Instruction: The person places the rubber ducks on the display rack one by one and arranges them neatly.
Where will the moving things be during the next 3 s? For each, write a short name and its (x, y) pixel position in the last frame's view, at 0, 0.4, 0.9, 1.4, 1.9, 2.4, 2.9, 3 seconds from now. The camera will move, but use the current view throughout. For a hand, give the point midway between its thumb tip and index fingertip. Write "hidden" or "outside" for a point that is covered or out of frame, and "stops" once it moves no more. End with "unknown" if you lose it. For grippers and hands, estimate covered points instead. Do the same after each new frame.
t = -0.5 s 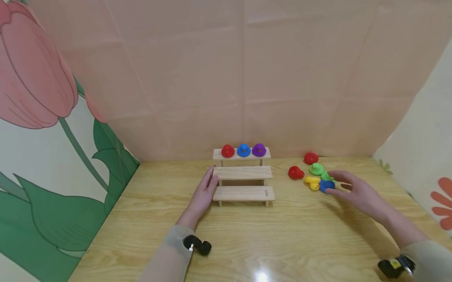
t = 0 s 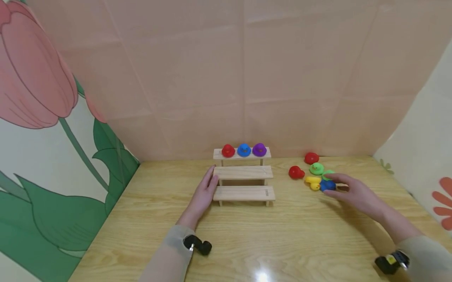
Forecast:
blue rubber duck: (328, 186) (327, 186) (327, 189) (328, 191) (326, 193) (326, 191) (311, 182) (307, 181)
right hand: (332, 184) (330, 186) (334, 189) (335, 191) (335, 192) (335, 190) (321, 183) (316, 182)

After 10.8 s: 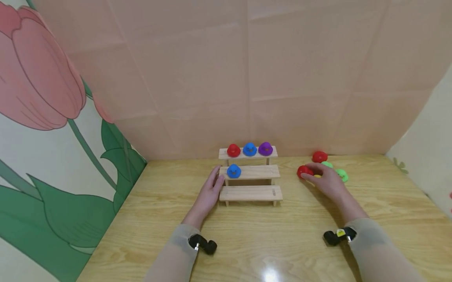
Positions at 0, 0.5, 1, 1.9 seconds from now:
right hand: (312, 169) (308, 174) (306, 175) (303, 176)

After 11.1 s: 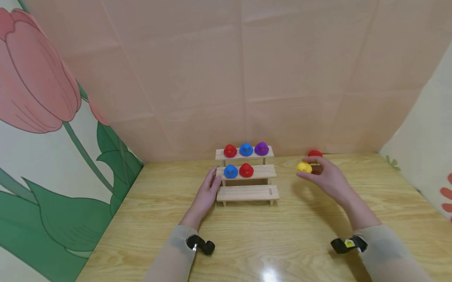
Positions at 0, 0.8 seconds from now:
yellow rubber duck: (304, 168) (288, 167)
right hand: (308, 167) (295, 165)

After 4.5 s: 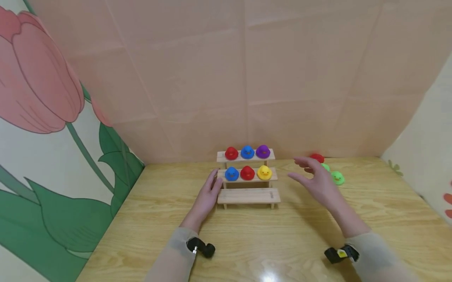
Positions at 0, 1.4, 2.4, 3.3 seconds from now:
right hand: (300, 167) (346, 165) (346, 175) (346, 175)

